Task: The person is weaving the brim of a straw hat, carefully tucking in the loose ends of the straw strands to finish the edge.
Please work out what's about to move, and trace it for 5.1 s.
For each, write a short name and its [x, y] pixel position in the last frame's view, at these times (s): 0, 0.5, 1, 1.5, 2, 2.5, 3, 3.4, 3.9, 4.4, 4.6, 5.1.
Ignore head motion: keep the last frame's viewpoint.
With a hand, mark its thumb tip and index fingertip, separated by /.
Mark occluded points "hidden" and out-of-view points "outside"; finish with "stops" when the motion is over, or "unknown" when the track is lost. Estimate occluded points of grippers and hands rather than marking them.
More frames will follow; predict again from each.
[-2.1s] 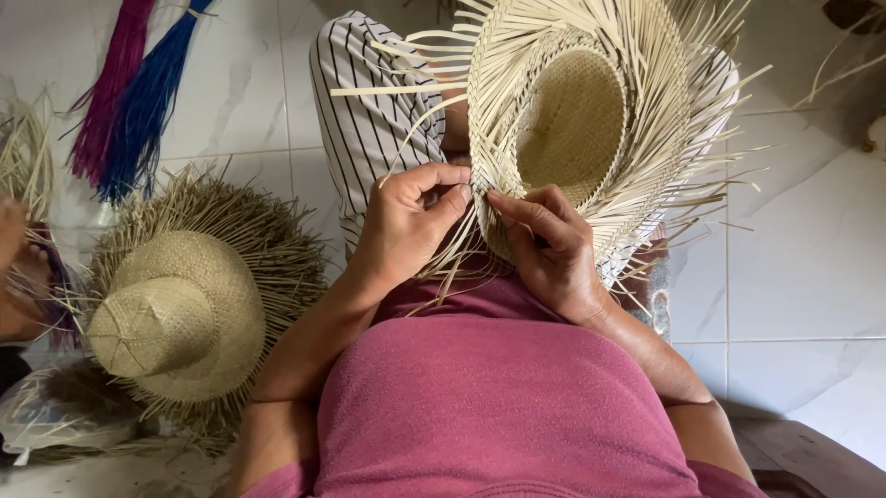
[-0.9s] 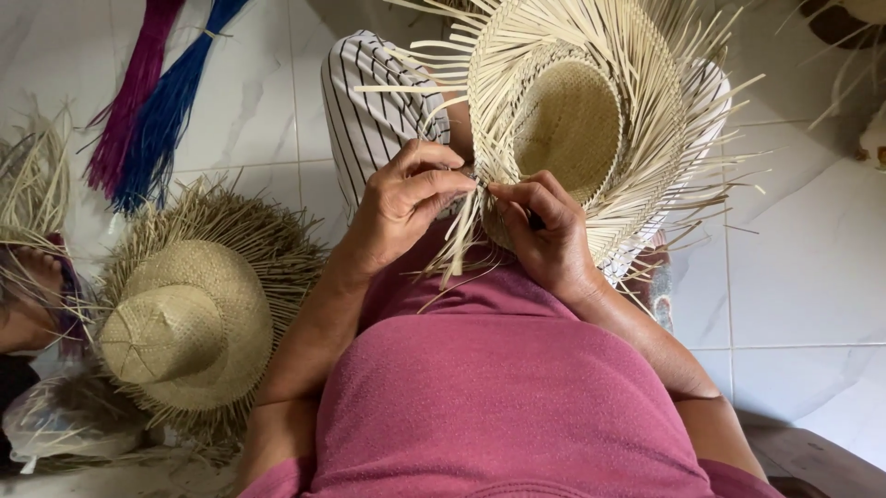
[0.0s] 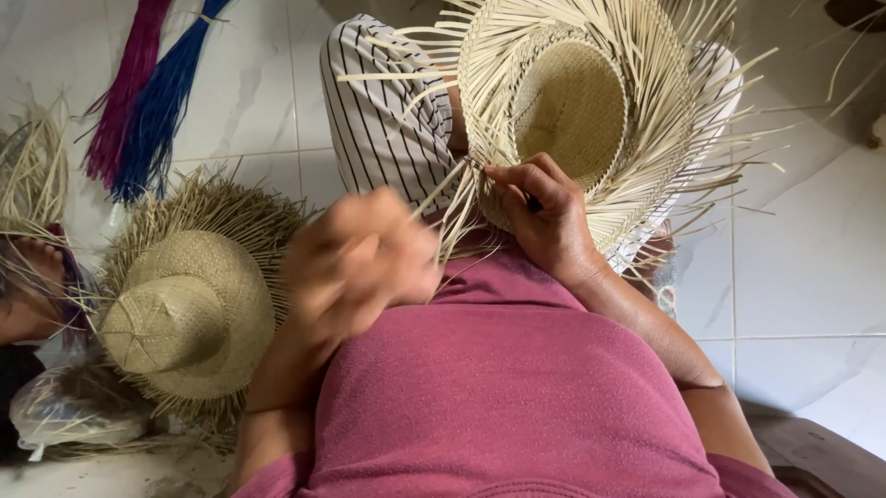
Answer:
unfinished woven straw hat: [572, 111] [562, 107] [566, 104] [563, 100] [550, 103] [549, 96] [543, 100] [553, 98] [557, 96] stops
left hand: [386, 259]/[401, 250] [451, 172]/[464, 165] [385, 273]/[395, 275] [448, 169]/[459, 165] [457, 176]/[468, 175] [426, 177]/[433, 169] [454, 188]/[459, 178] [455, 168]/[457, 162] [464, 161]/[463, 155] [467, 169]/[464, 159] [467, 165]/[463, 157] [475, 168]/[463, 158]

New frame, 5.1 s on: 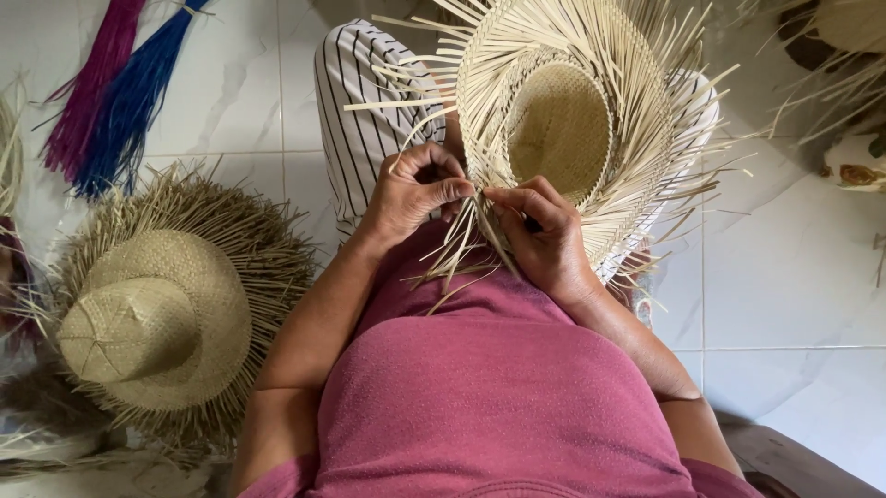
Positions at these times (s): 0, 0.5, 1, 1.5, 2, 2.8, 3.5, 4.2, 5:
unfinished woven straw hat: [561, 127] [558, 126] [549, 107] [517, 109] [508, 99] [510, 101] [515, 98] stops
left hand: [472, 186]/[459, 175] [455, 183]/[438, 156] [447, 134]/[447, 121] [413, 137]/[411, 145] [413, 139]/[412, 147] [399, 138]/[405, 146] [397, 124]/[405, 139] [401, 128]/[404, 145] [399, 102]/[405, 122]
right hand: [499, 207]/[490, 194] [510, 209]/[491, 190] [472, 150]/[461, 131] [428, 164]/[414, 149] [457, 187]/[430, 163] [481, 202]/[454, 180] stops

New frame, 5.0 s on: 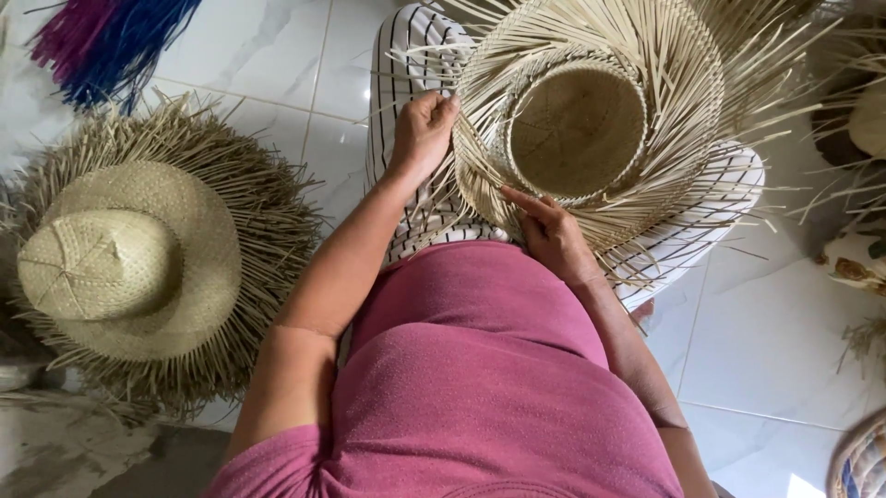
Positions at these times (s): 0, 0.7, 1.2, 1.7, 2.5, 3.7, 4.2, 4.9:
unfinished woven straw hat: [580, 125] [601, 117] [617, 120] [617, 121] [610, 121] [609, 116] [609, 116] [570, 130]
left hand: [455, 100]/[454, 121] [500, 168]/[504, 161] [507, 181]/[518, 165] [505, 184]/[513, 169] [502, 193]/[515, 184] [501, 190]/[519, 181] [499, 190]/[521, 178] [433, 162]/[455, 147]
right hand: [523, 221]/[503, 191] [616, 218]/[629, 195] [546, 217]/[536, 195] [545, 217]/[532, 195] [545, 222]/[530, 198] [556, 207]/[539, 199] [539, 207]/[529, 197] [493, 200]/[485, 192]

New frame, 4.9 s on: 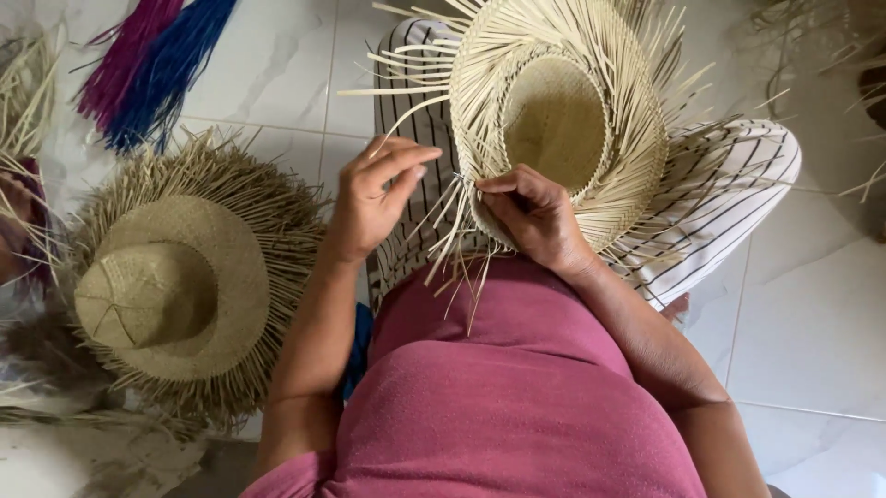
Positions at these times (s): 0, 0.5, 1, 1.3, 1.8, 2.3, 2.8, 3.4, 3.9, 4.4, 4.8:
unfinished woven straw hat: [556, 120] [551, 119] [549, 117] [558, 121] [553, 118] [552, 115] [555, 125] [570, 123] [576, 118] [585, 105] [566, 105]
left hand: [424, 169]/[441, 152] [450, 180]/[465, 178] [441, 241]/[455, 246] [421, 233]/[430, 227] [445, 182]/[456, 179] [442, 179]/[442, 170] [453, 191]/[459, 184] [452, 199]/[460, 193] [453, 188]/[459, 177] [437, 217]/[440, 213] [464, 171]/[479, 162]
right hand: [488, 200]/[478, 192] [480, 200]/[473, 189] [479, 201]/[470, 192] [483, 200]/[474, 191] [479, 200]/[472, 190] [601, 163]/[604, 146] [582, 176]/[588, 170] [499, 217]/[492, 207] [490, 199]/[486, 190] [510, 183]/[497, 172] [507, 184]/[498, 172]

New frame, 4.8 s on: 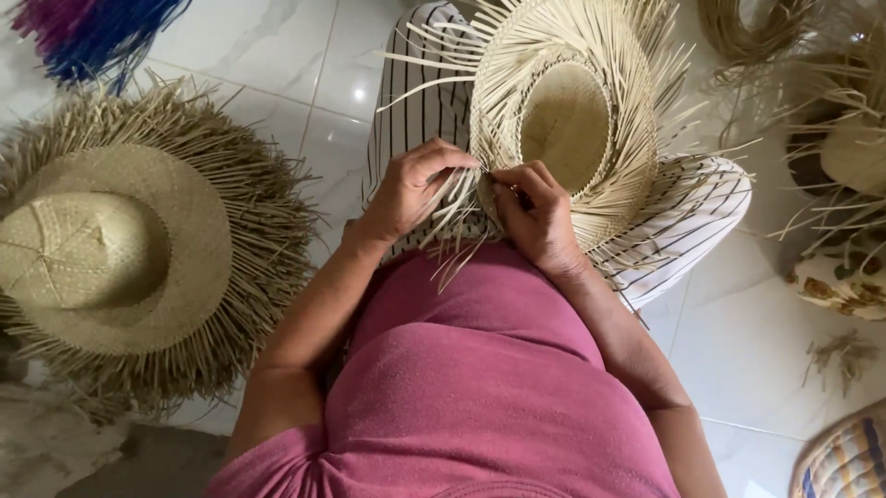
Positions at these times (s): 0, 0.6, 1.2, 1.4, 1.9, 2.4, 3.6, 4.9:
left hand: [460, 170]/[479, 162] [457, 176]/[475, 165] [456, 183]/[460, 181] [462, 167]/[458, 162] [478, 171]/[477, 183] [478, 246]/[478, 260] [421, 253]/[433, 248] [460, 177]/[479, 179]

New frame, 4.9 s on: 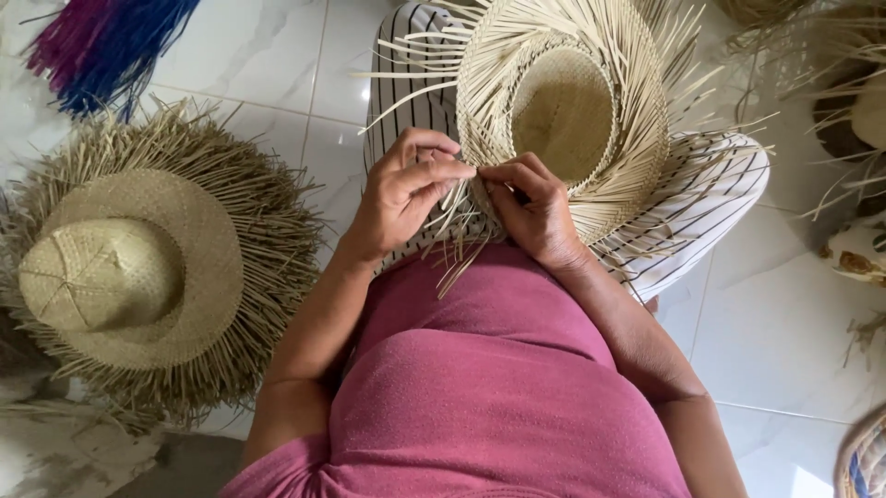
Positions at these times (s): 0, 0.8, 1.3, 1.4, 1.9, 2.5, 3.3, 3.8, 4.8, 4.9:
left hand: [453, 175]/[471, 176] [452, 177]/[464, 175] [458, 172]/[457, 168] [456, 169]/[457, 166] [461, 164]/[460, 160] [462, 167]/[455, 161] [459, 167]/[454, 157] [461, 166]/[460, 158] [450, 146]/[444, 143] [463, 154]/[444, 139]

